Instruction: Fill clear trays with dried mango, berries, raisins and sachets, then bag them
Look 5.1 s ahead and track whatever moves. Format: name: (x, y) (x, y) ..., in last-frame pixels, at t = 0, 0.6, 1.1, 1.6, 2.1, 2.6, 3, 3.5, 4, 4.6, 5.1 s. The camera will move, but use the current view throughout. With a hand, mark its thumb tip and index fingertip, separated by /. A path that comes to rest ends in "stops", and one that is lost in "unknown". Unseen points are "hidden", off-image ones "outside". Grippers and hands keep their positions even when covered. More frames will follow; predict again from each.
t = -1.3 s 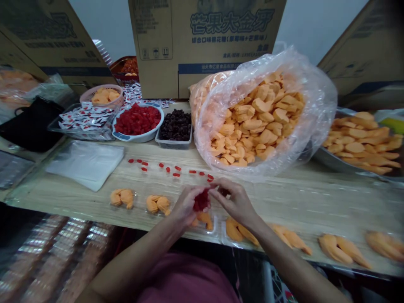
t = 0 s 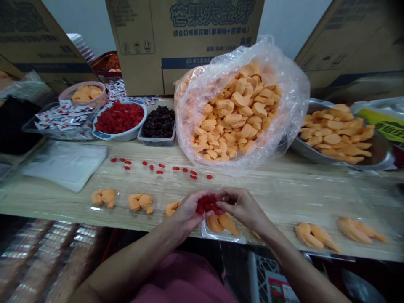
handful of red dried berries: (208, 204) (208, 200) (216, 203) (220, 201) (233, 205) (242, 206) (239, 200) (251, 205) (252, 203) (257, 208) (255, 206)
left hand: (209, 193)/(214, 193) (206, 186)/(215, 189) (224, 193)/(224, 195) (220, 185)/(232, 192) (228, 186)/(245, 192) (246, 195)/(252, 199) (234, 183)/(252, 192) (256, 203)/(264, 198) (252, 193)/(261, 193) (255, 190)/(272, 199) (251, 187)/(270, 198)
right hand: (217, 201)/(214, 202) (222, 197)/(218, 199) (235, 181)/(230, 182) (237, 188)/(233, 191) (243, 204)/(234, 201) (256, 192)/(253, 193) (255, 183)/(248, 185) (266, 187)/(262, 187) (268, 194)/(260, 193) (278, 188)/(271, 189) (283, 188)/(274, 188)

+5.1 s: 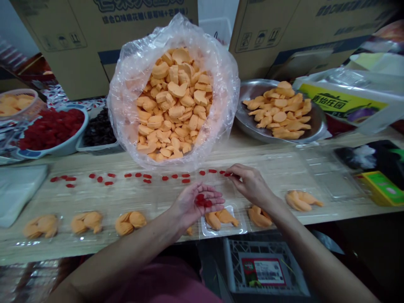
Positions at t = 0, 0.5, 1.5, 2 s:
handful of red dried berries: (203, 200) (206, 198) (227, 190) (229, 191)
left hand: (201, 181)/(215, 189) (200, 176)/(217, 184) (231, 184)/(233, 184) (237, 185)/(235, 185)
right hand: (232, 175)/(225, 177) (226, 172)/(222, 175) (245, 176)/(244, 178) (244, 181)/(237, 180)

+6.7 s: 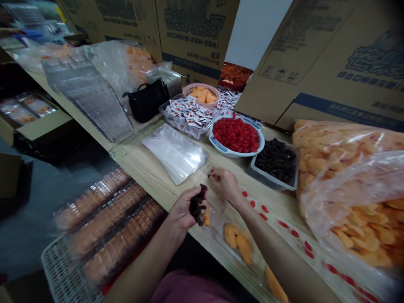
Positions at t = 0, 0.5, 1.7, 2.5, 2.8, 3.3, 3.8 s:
handful of dark raisins: (198, 205) (210, 211) (220, 221) (254, 253) (249, 249) (257, 253) (259, 256)
left hand: (203, 187)/(206, 189) (214, 193)/(221, 196) (221, 204)/(232, 208) (263, 226)/(263, 237) (255, 234)/(262, 233) (267, 236)/(268, 238) (264, 234)/(271, 241)
right hand: (213, 177)/(210, 180) (223, 184)/(221, 184) (251, 198)/(247, 198) (265, 231)/(260, 230) (260, 212)/(255, 211) (274, 240)/(268, 238) (296, 234)/(289, 230)

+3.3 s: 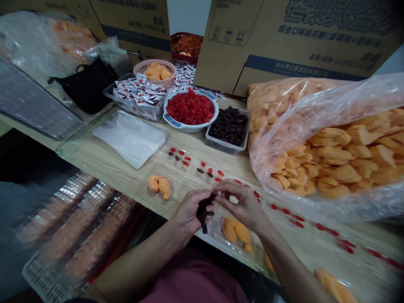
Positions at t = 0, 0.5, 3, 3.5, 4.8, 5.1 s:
handful of dark raisins: (204, 210) (207, 211) hidden (261, 232) (285, 244) (308, 267)
right hand: (217, 194)/(213, 195) (241, 187)/(237, 185) (285, 230)/(277, 229) (295, 220)/(286, 218) (314, 241)/(300, 232) (334, 276)/(330, 276)

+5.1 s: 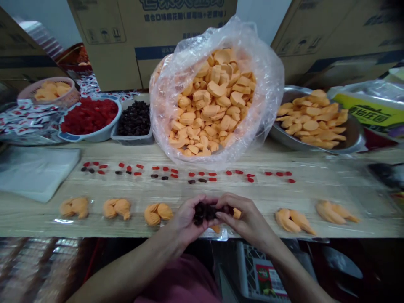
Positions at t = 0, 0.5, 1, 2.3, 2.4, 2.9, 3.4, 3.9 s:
handful of dark raisins: (205, 212) (211, 201) (221, 203) (251, 197) (254, 197) (262, 196) (274, 194) (288, 187)
left hand: (206, 197)/(212, 198) (209, 185)/(223, 189) (221, 187)/(236, 190) (250, 179)/(269, 184) (253, 180)/(271, 183) (265, 180)/(282, 185) (275, 179)/(293, 181) (294, 175)/(314, 182)
right hand: (218, 209)/(216, 210) (234, 179)/(230, 183) (246, 186)/(243, 186) (278, 181)/(271, 181) (279, 188)/(272, 185) (293, 181)/(285, 182) (300, 199)/(291, 198) (323, 178)/(318, 179)

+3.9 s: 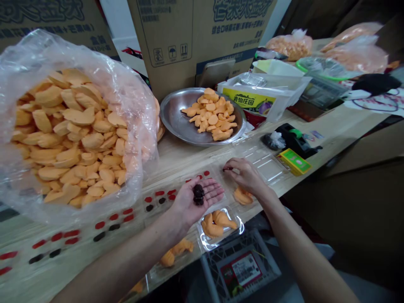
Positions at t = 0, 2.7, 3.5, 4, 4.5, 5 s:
small handful of red dried berries: hidden hidden hidden hidden outside (124, 241)
left hand: (201, 179)/(215, 180) outside outside outside outside (133, 220)/(129, 220)

